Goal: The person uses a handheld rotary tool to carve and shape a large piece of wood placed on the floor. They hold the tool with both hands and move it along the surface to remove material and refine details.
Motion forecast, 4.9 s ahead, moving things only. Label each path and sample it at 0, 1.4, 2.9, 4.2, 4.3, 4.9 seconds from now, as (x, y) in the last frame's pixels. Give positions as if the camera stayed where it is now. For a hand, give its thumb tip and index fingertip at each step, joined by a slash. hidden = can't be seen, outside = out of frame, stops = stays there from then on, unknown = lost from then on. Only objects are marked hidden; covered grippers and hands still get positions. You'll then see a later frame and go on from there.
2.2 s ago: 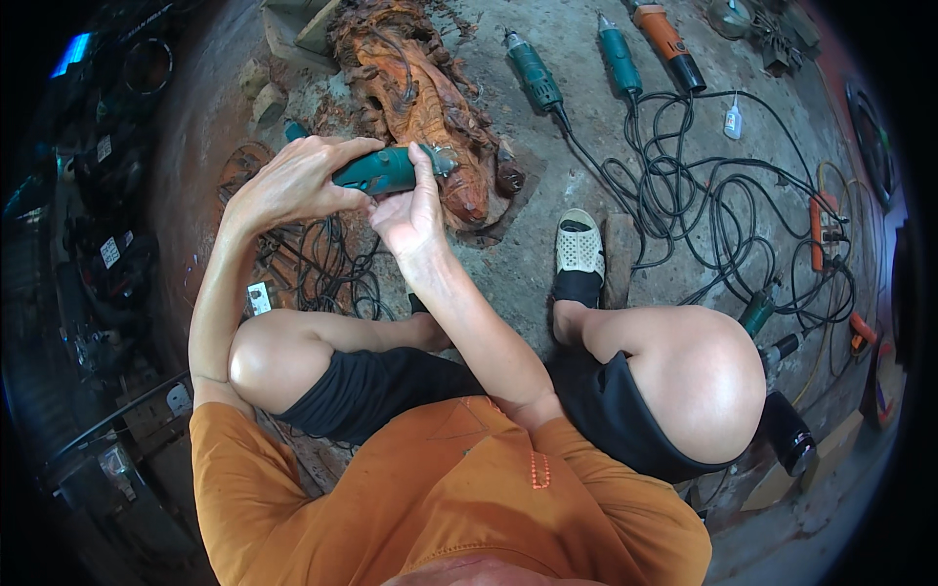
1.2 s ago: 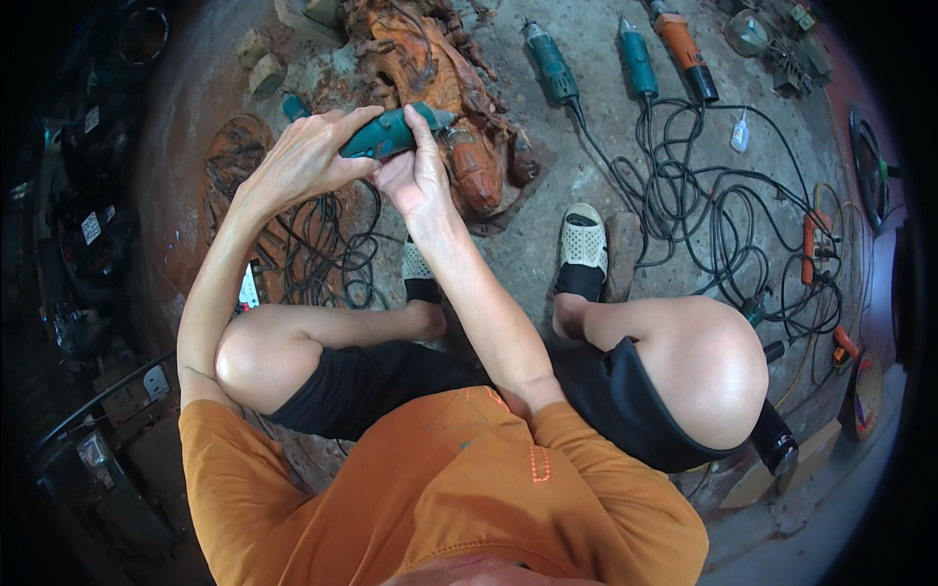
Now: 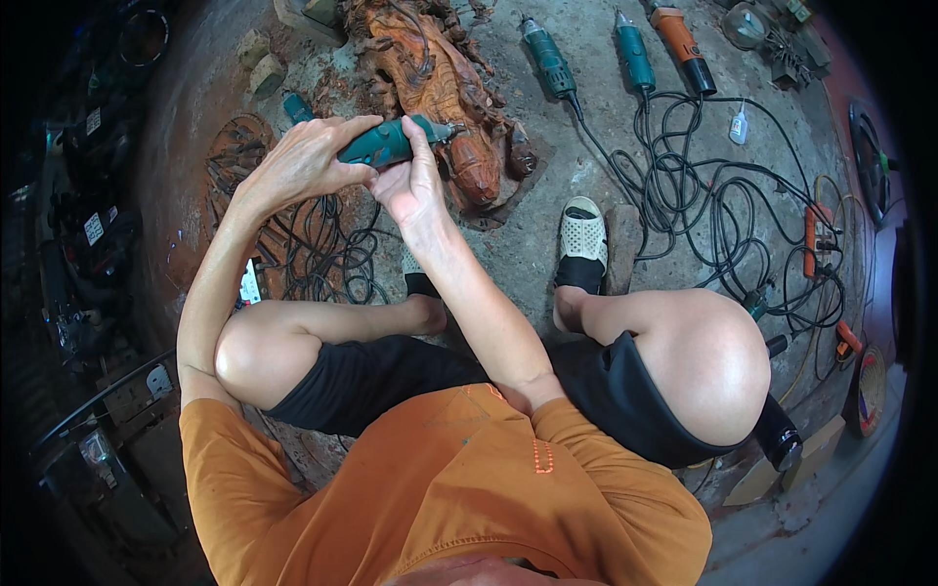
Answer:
teal handheld rotary tool: (385, 142) (366, 155) (361, 162) (395, 102) stops
left hand: (364, 176)/(375, 117) (343, 189)/(354, 129) (339, 195)/(354, 135) (387, 122)/(387, 80) stops
right hand: (410, 116)/(388, 122) (389, 128)/(370, 134) (382, 134)/(364, 140) (414, 73)/(393, 78) (415, 72)/(394, 78) (419, 71)/(400, 78)

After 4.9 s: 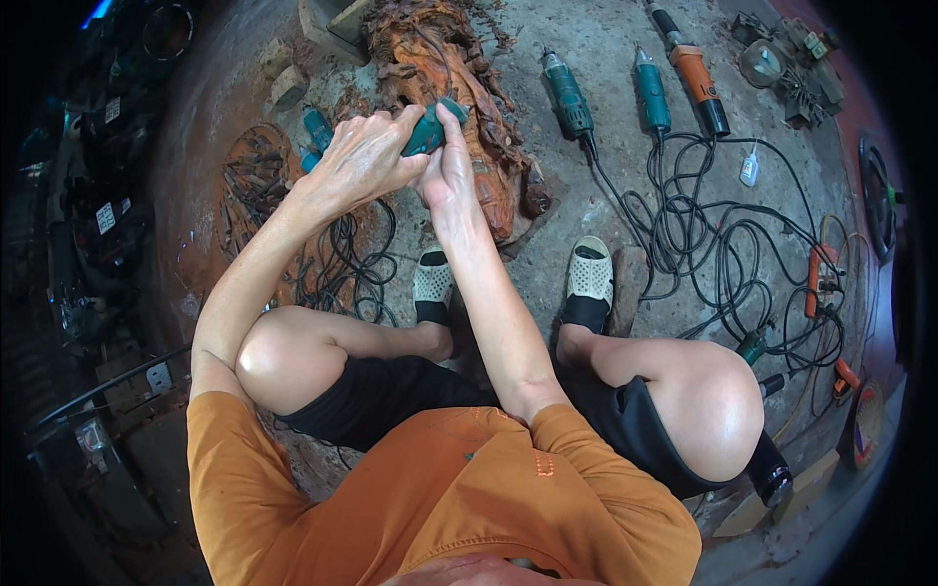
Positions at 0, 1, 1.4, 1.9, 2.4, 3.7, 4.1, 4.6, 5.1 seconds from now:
teal handheld rotary tool: (422, 133) (412, 156) (391, 150) (372, 164) (371, 169) (379, 187) (382, 191) (386, 195) (387, 197)
left hand: (412, 157)/(415, 112) (401, 181)/(408, 131) (378, 177)/(381, 125) (358, 195)/(360, 143) (358, 198)/(362, 148) (365, 216)/(374, 163) (367, 220)/(376, 168) (370, 224)/(379, 174) (370, 227)/(379, 178)
right hand: (442, 104)/(422, 109) (435, 128)/(414, 131) (411, 120)/(389, 126) (391, 135)/(368, 143) (391, 140)/(370, 147) (400, 159)/(376, 164) (405, 162)/(375, 168) (410, 168)/(377, 173) (409, 171)/(383, 174)

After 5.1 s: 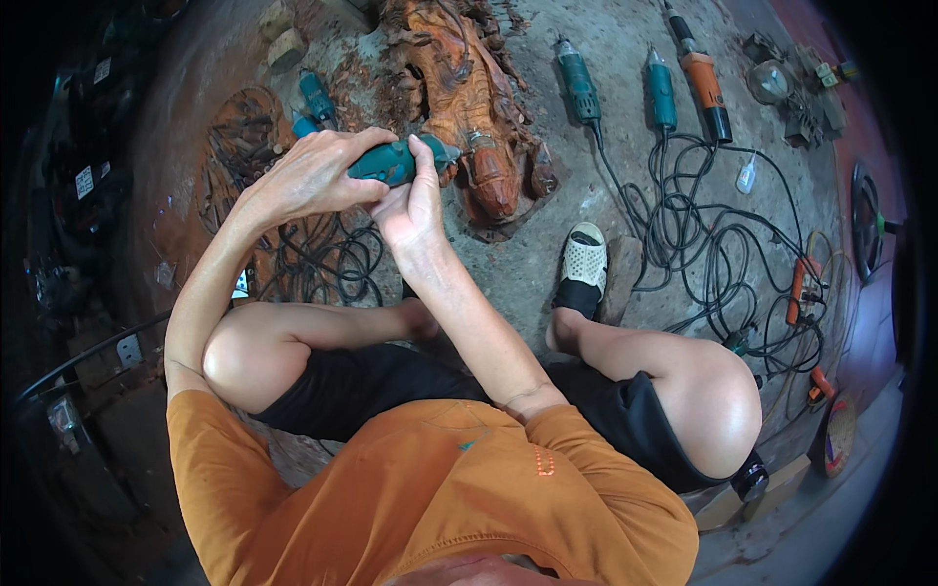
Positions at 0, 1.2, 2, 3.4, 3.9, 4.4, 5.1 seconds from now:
teal handheld rotary tool: (391, 163) (390, 168) (390, 170) (390, 166) (367, 182) (368, 194) (371, 168)
left hand: (373, 191)/(387, 141) (366, 195)/(385, 143) (366, 202)/(382, 148) (364, 192)/(385, 138) (337, 221)/(366, 151) (334, 234)/(367, 161) (331, 207)/(370, 139)
right hand: (417, 138)/(387, 139) (421, 138)/(389, 140) (421, 142)/(390, 143) (424, 138)/(392, 138) (388, 152)/(369, 152) (386, 167)/(367, 165) (380, 158)/(363, 154)

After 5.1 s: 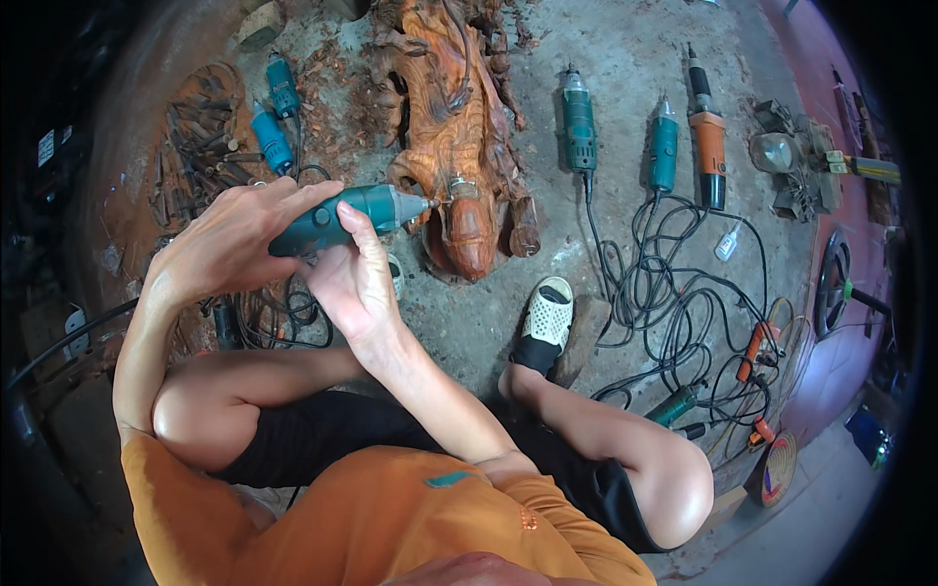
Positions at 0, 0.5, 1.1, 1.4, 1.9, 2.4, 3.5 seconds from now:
teal handheld rotary tool: (334, 218) (348, 195) (338, 201) (339, 205) (343, 202) (342, 206) (347, 215)
left hand: (285, 262)/(337, 184) (297, 227)/(359, 158) (285, 236)/(347, 162) (286, 243)/(343, 165) (292, 244)/(345, 164) (294, 248)/(346, 167) (301, 246)/(354, 181)
right hand: (347, 209)/(327, 193) (363, 185)/(342, 167) (352, 190)/(328, 175) (355, 191)/(329, 177) (359, 186)/(331, 176) (360, 189)/(333, 179) (372, 196)/(341, 183)

